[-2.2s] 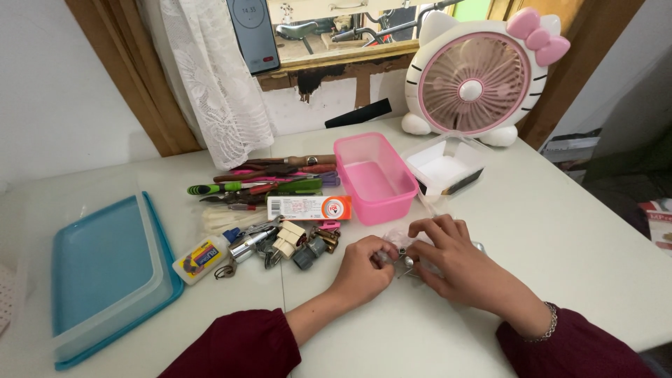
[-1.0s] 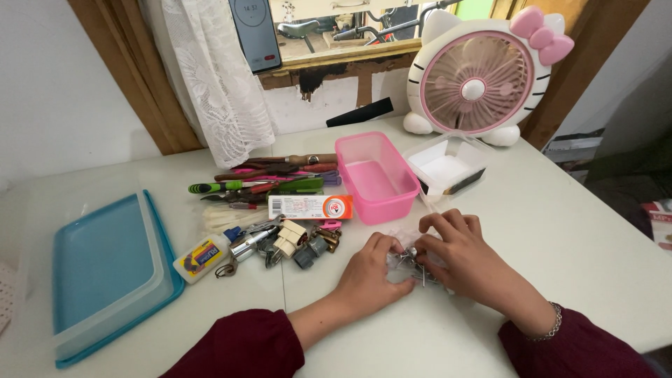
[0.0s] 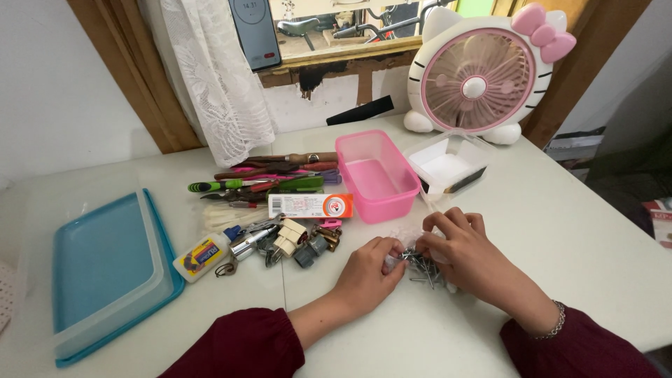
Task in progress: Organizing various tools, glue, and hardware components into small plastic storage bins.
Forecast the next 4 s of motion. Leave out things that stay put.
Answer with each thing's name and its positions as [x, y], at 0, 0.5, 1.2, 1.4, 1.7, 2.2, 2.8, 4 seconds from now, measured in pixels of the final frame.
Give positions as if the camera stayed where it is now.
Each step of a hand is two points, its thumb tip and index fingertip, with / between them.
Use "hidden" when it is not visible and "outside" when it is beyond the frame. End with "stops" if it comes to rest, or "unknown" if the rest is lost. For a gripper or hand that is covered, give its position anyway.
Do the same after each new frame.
clear plastic bag of metal nails: [417, 262] [419, 263] [427, 265] [431, 266] [431, 265] [421, 257] [406, 255] [406, 256]
left hand: [404, 265]/[400, 252] [403, 255]/[393, 248] [415, 283]/[408, 267] [420, 296]/[414, 281] [416, 286]/[412, 280] [405, 268]/[406, 257] [384, 229]/[376, 218] [388, 253]/[380, 234]
right hand: [431, 262]/[418, 248] [441, 284]/[416, 268] [435, 262]/[429, 251] [435, 264]/[430, 255] [430, 291]/[429, 273] [432, 266]/[427, 241] [431, 244]/[416, 227] [419, 220]/[408, 208]

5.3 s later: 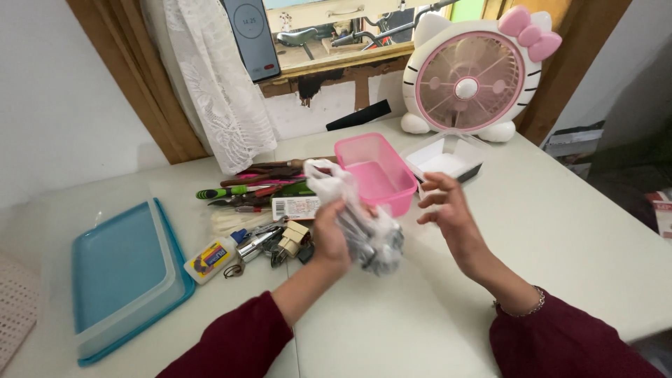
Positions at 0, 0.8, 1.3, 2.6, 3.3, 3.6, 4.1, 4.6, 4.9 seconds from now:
clear plastic bag of metal nails: [365, 226] [376, 230] [401, 259] [449, 201] [429, 213] stops
pink plastic bin: [375, 174] [375, 174] [375, 174] [375, 174] [375, 174] [360, 175] [386, 150] [303, 297] [307, 317]
small clear box with black label: [445, 162] [445, 162] [445, 162] [445, 162] [430, 155] [381, 172] stops
left hand: [344, 200]/[362, 193] [347, 193]/[360, 203] [395, 245]/[375, 237] [362, 312]/[360, 295] [272, 283]/[270, 279] [278, 283]/[278, 270] [280, 283]/[281, 260] [224, 250]/[256, 247] [197, 256]/[253, 262]
right hand: [446, 211]/[426, 177] [383, 272]/[386, 206] [407, 269]/[390, 240] [489, 216]/[475, 181] [433, 181]/[442, 178] [362, 199]/[368, 169] [383, 203]/[383, 191] [356, 332]/[364, 322] [358, 346]/[372, 329]

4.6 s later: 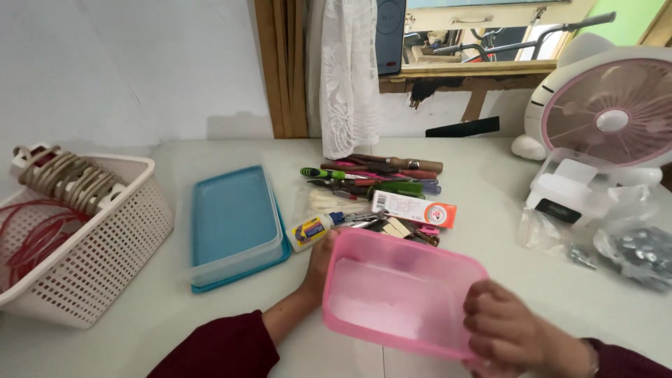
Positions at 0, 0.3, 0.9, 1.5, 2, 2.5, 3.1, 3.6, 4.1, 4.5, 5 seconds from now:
pink plastic bin: [404, 295] [405, 316] [409, 319] [418, 316] [414, 316] [421, 315] [420, 318] [419, 320] [419, 323] [421, 328] [420, 323]
left hand: [331, 230]/[356, 235] [312, 229]/[354, 248] [352, 279]/[355, 243] [353, 278]/[353, 271] [350, 276]/[348, 270] [346, 311]/[345, 298] [350, 326]/[391, 292] [354, 333]/[389, 293] [343, 338]/[362, 310] [355, 343]/[394, 307] [351, 345]/[365, 321]
right hand: [464, 348]/[478, 340] [464, 362]/[482, 350] [466, 277]/[466, 261] [467, 281]/[463, 271] [468, 287]/[460, 274] [499, 312]/[492, 296] [485, 332]/[448, 288] [474, 338]/[449, 287] [477, 343]/[476, 308] [475, 354]/[452, 306] [472, 338]/[482, 308]

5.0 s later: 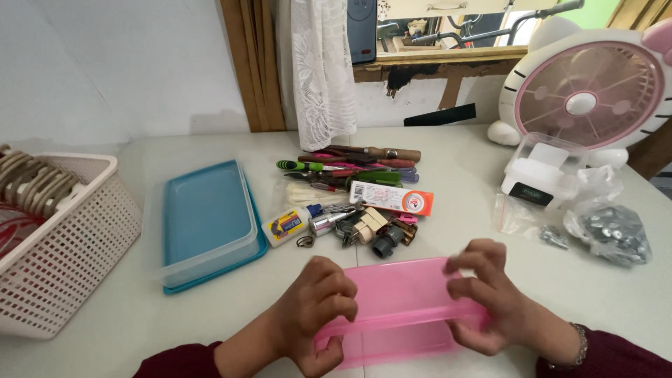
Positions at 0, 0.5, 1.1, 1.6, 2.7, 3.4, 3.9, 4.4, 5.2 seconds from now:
left hand: [332, 336]/[344, 311] [336, 336]/[375, 296] [363, 360]/[372, 309] [364, 335]/[374, 296] [370, 325]/[376, 278] [377, 356]/[373, 291] [379, 366]/[378, 292] [373, 352]/[377, 294] [373, 359]/[384, 302]
right hand: [452, 322]/[459, 292] [457, 322]/[424, 291] [447, 343]/[435, 306] [444, 342]/[432, 303] [450, 335]/[430, 291] [444, 339]/[433, 280] [442, 336]/[435, 286] [438, 342]/[428, 290] [439, 332]/[439, 288]

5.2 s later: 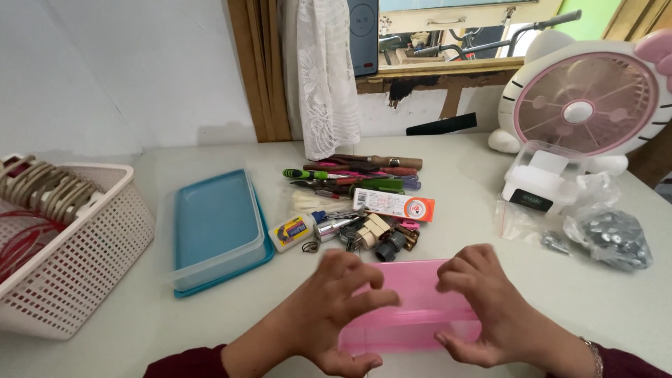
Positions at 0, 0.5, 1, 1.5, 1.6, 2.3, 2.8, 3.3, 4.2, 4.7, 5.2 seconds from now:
pink plastic bin: [410, 307] [409, 304] [407, 305] [408, 307] [407, 306] [405, 304] [407, 302] [410, 280] [416, 310] [404, 315] [408, 315]
left hand: [375, 359]/[386, 303] [370, 349]/[382, 302] [365, 333]/[376, 295] [367, 337]/[375, 297] [368, 336]/[377, 294] [370, 329]/[373, 290] [375, 344]/[375, 294] [370, 312]/[354, 248] [367, 356]/[368, 349] outside/[372, 327] outside/[392, 313]
right hand: [440, 334]/[439, 290] [455, 328]/[436, 293] [454, 326]/[433, 293] [452, 325]/[435, 290] [452, 321]/[436, 285] [449, 325]/[433, 293] [449, 320]/[439, 285] [474, 275]/[461, 235] [465, 325]/[448, 290] [446, 350]/[430, 309] [453, 359]/[463, 284]

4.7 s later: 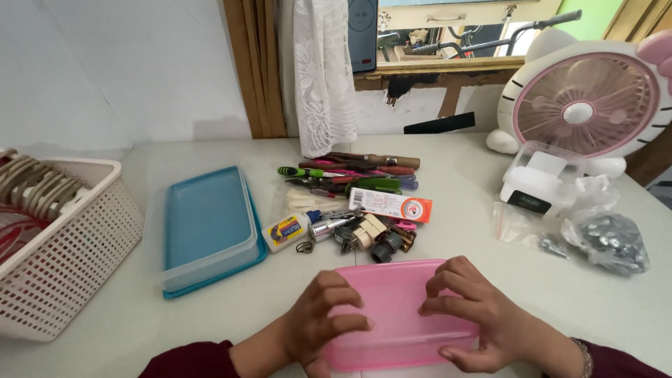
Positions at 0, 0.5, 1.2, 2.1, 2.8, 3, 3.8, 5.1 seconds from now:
left hand: outside/[369, 327] outside/[388, 313] outside/[378, 328] [375, 377]/[375, 328] [377, 367]/[381, 328] [377, 367]/[381, 327] [372, 359]/[387, 319] [371, 348]/[381, 320]
right hand: [443, 351]/[427, 309] [449, 360]/[462, 284] [458, 352]/[450, 309] [437, 357]/[436, 313] [434, 346]/[424, 311] [436, 348]/[426, 310] [435, 338]/[424, 302] [438, 334]/[438, 306]

